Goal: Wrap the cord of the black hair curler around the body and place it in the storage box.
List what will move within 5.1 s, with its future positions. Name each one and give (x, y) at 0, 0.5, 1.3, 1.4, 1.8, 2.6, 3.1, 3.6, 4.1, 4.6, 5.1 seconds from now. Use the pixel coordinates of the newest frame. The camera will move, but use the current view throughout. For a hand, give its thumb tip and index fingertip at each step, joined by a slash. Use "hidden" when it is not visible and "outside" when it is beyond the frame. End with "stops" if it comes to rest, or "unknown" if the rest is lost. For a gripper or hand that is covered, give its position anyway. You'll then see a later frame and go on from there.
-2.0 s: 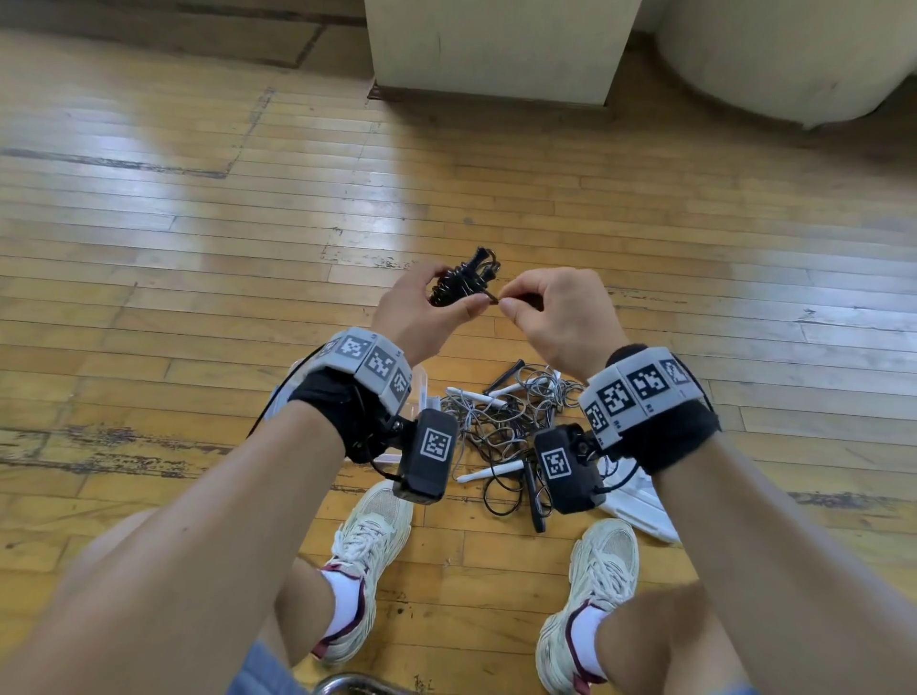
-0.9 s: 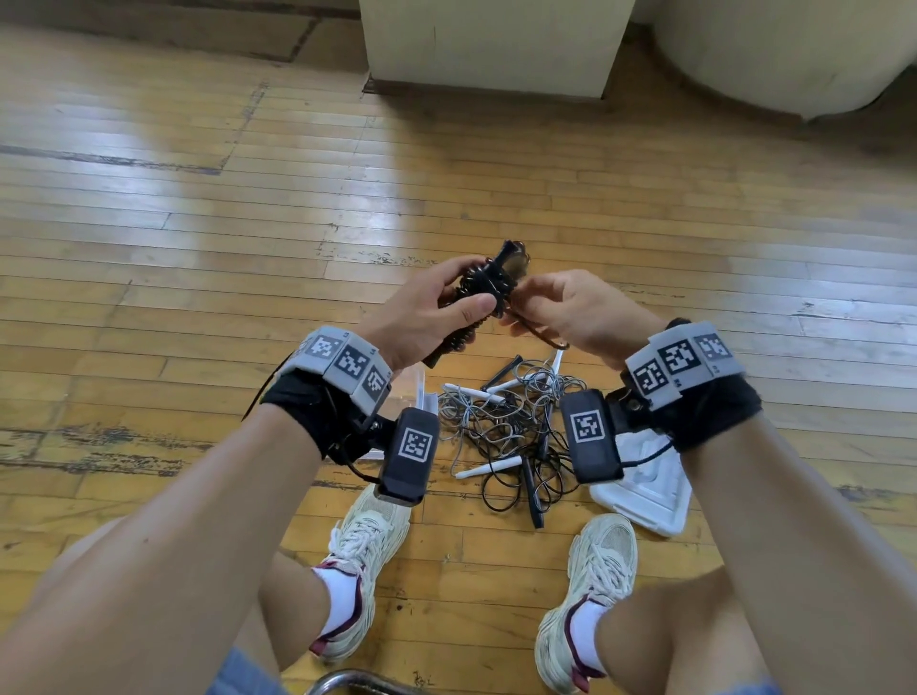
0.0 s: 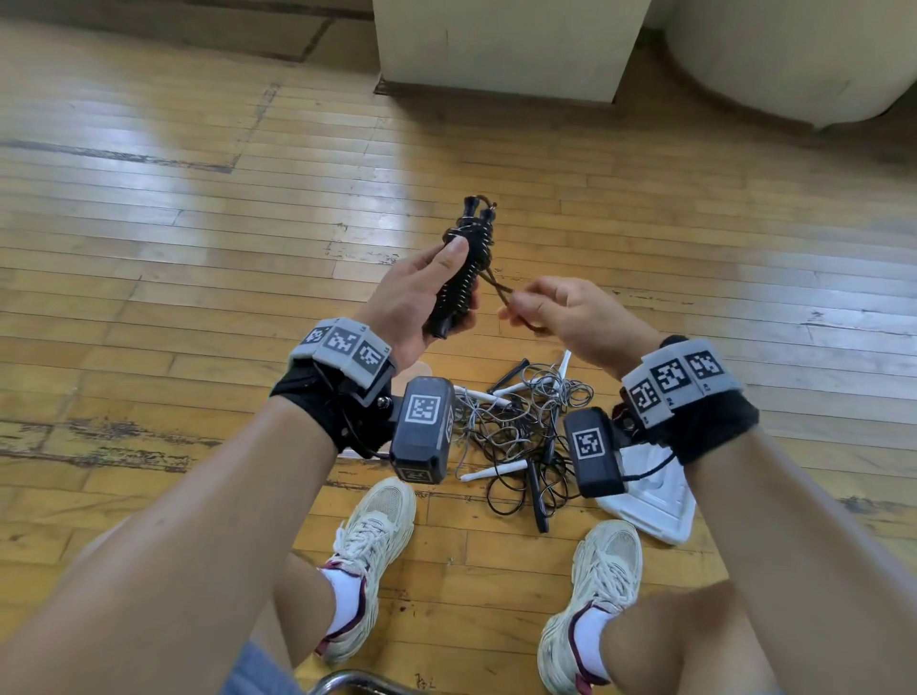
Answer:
black hair curler with wrapped cord (jump-rope-like bundle): (461, 268) (494, 287) (489, 278) (486, 273) (473, 281) (479, 289) (481, 305) (489, 288) (485, 287) (482, 311) (481, 309)
left hand: (463, 247)/(480, 262) (498, 276)/(514, 273) (499, 282)/(490, 261) (499, 278)/(484, 254) (496, 293)/(465, 268) (503, 304)/(490, 274) (493, 270)/(498, 260) (503, 300)/(505, 264) (497, 292)/(501, 266) (494, 285)/(503, 269) (488, 278)/(505, 274)
right hand: (513, 296)/(501, 315) (518, 280)/(506, 297) (516, 295)/(503, 311) (520, 288)/(503, 305) (503, 296)/(500, 292) (500, 290)/(502, 287) (532, 240)/(508, 270) (508, 277)/(510, 314) (519, 278)/(517, 245) (535, 256)/(532, 223) (552, 257)/(551, 226)

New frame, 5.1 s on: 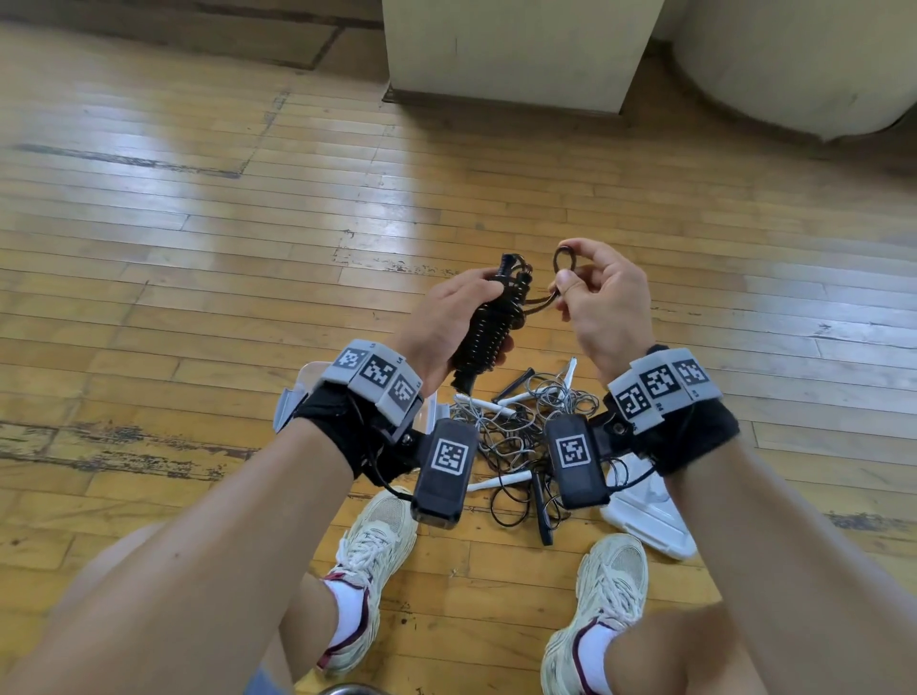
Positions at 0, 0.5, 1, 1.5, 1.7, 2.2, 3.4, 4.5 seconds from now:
black hair curler with wrapped cord (jump-rope-like bundle): (490, 321) (494, 309) (494, 301) (498, 299) (502, 295) (496, 312) (485, 346) (468, 339)
left hand: (498, 291)/(515, 287) (507, 299)/(506, 286) (499, 297)/(501, 266) (505, 294)/(507, 259) (511, 299)/(513, 255) (505, 299)/(516, 266) (515, 291)/(529, 293) (480, 264)/(496, 273)
right hand: (562, 271)/(562, 239) (535, 279)/(525, 254) (529, 275)/(524, 253) (535, 274)/(523, 258) (537, 269)/(536, 264) (528, 291)/(525, 261) (538, 293)/(527, 287) (516, 293)/(503, 280)

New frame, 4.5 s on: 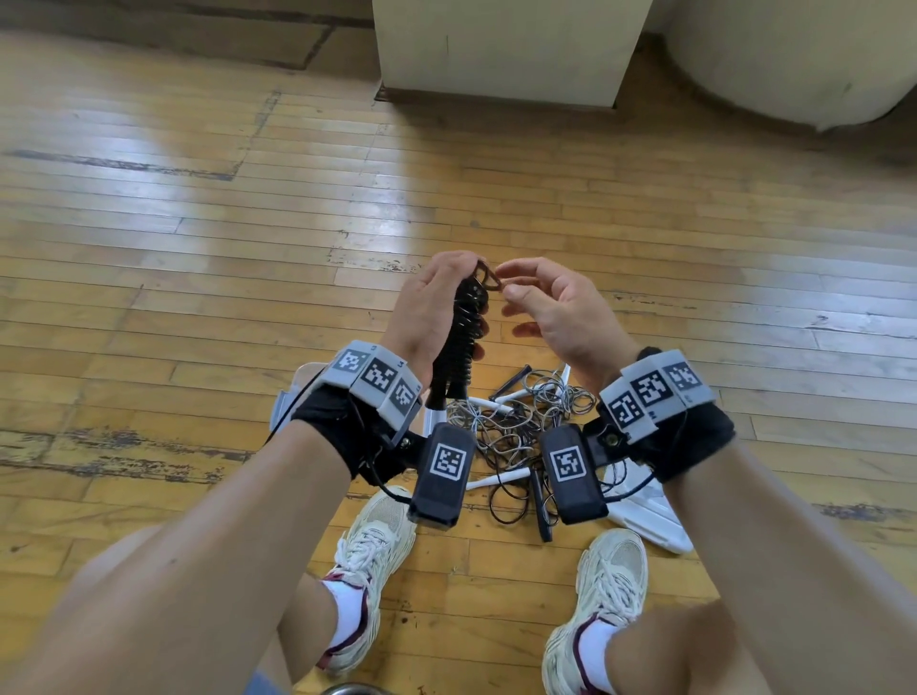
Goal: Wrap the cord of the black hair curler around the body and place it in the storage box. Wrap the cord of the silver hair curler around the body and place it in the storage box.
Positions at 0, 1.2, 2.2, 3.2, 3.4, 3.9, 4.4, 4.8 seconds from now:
black hair curler with wrapped cord (jump-rope-like bundle): (460, 337) (397, 382) (402, 404) (397, 428) stops
silver-white hair curler with gray cord (jump-rope-like handle): (497, 479) (497, 479) (497, 479) (497, 479) (504, 467) (502, 472) (499, 472) (506, 447)
left hand: (470, 261)/(487, 270) (378, 344)/(379, 323) (368, 423)/(362, 413) (481, 454)/(475, 464) (480, 482)/(474, 481) (479, 499)/(482, 479) (466, 482)/(471, 473) (484, 453)/(478, 450)
right hand: (507, 289)/(494, 277) (377, 395)/(394, 336) (393, 426)/(397, 415) (510, 472)/(506, 474) (502, 490)/(503, 472) (517, 480)/(510, 464) (512, 470)/(511, 471) (521, 445)/(517, 443)

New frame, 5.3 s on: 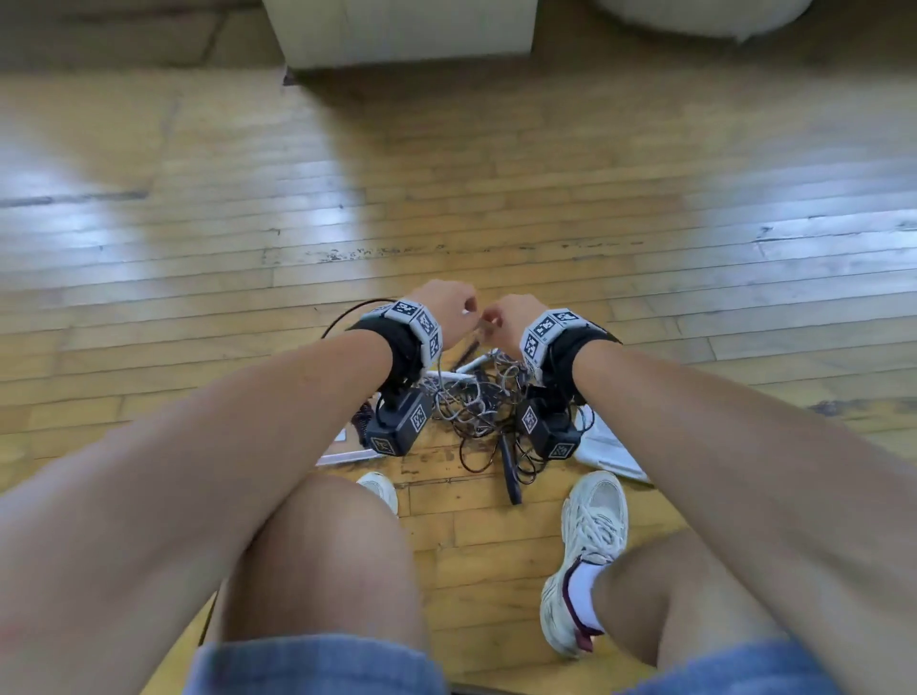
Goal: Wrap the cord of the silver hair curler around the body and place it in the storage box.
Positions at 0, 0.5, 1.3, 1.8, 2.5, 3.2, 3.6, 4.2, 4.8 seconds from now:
silver-white hair curler with gray cord (jump-rope-like handle): (480, 324) (470, 326) (381, 280) (356, 286) (378, 329) (388, 303) (391, 335) (382, 285) (395, 303)
left hand: (472, 310)/(469, 315) (436, 279)/(433, 323) (401, 278)/(403, 307) (391, 236)/(386, 261) (420, 273)/(422, 297) (372, 239)/(403, 259) (441, 305)/(441, 301) (401, 243)/(408, 242) (418, 251)/(432, 264)
right hand: (482, 330)/(487, 337) (454, 328)/(461, 316) (417, 292)/(401, 271) (433, 292)/(434, 298) (451, 176)/(427, 189) (427, 305)/(422, 280) (447, 231)/(447, 213) (421, 279)/(417, 289) (431, 264)/(413, 265)

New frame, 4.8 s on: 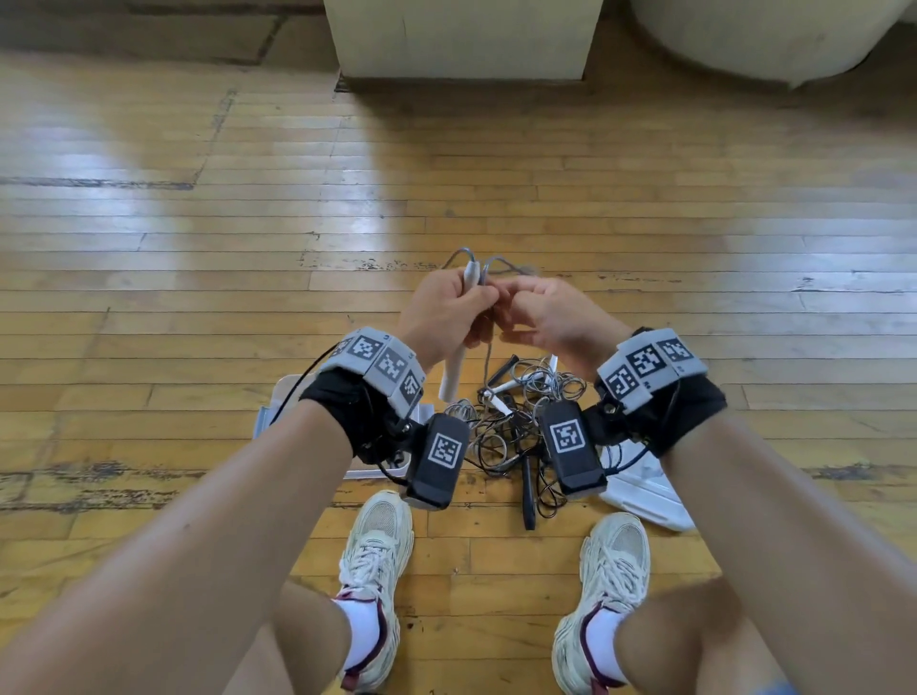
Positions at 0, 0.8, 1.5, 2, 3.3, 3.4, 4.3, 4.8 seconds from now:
silver-white hair curler with gray cord (jump-rope-like handle): (458, 341) (448, 332) (441, 364) (430, 312) (432, 336) (433, 340) (426, 329) (411, 323)
left hand: (488, 291)/(501, 307) (491, 293)/(496, 310) (492, 336)/(496, 343) (450, 249)/(463, 263) (443, 234)/(480, 287) (443, 232)/(481, 284) (449, 258)/(455, 277) (428, 247)/(433, 267)
right hand: (498, 305)/(479, 303) (527, 266)/(509, 247) (529, 235)/(508, 240) (470, 339)/(466, 352) (514, 267)/(497, 288) (516, 259)/(500, 281) (497, 308)/(495, 300) (503, 286)/(497, 281)

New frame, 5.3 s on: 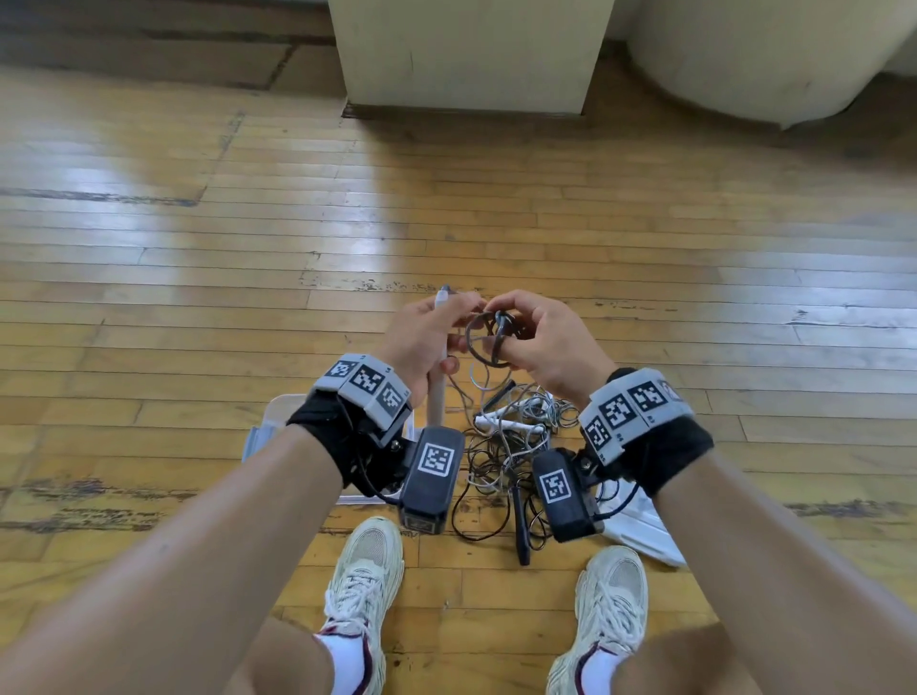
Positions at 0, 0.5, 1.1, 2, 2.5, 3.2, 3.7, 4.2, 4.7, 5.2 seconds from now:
silver-white hair curler with gray cord (jump-rope-like handle): (437, 358) (350, 330) (410, 370) (394, 359) (461, 388) (432, 356) (445, 341) (469, 361) (507, 389) (487, 406)
left hand: (475, 300)/(481, 315) (335, 278)/(342, 284) (450, 342)/(448, 333) (419, 318)/(421, 322) (524, 366)/(519, 370) (483, 296)/(487, 307) (482, 290)/(490, 296) (524, 282)/(533, 306) (559, 324)/(564, 346) (559, 326)/(566, 359)
right hand: (480, 342)/(481, 316) (537, 306)/(533, 313) (520, 314)/(513, 315) (540, 305)/(528, 311) (520, 280)/(516, 275) (516, 306)/(503, 314) (506, 348)/(478, 325) (571, 290)/(551, 304) (573, 359)/(548, 342) (600, 319)/(580, 330)

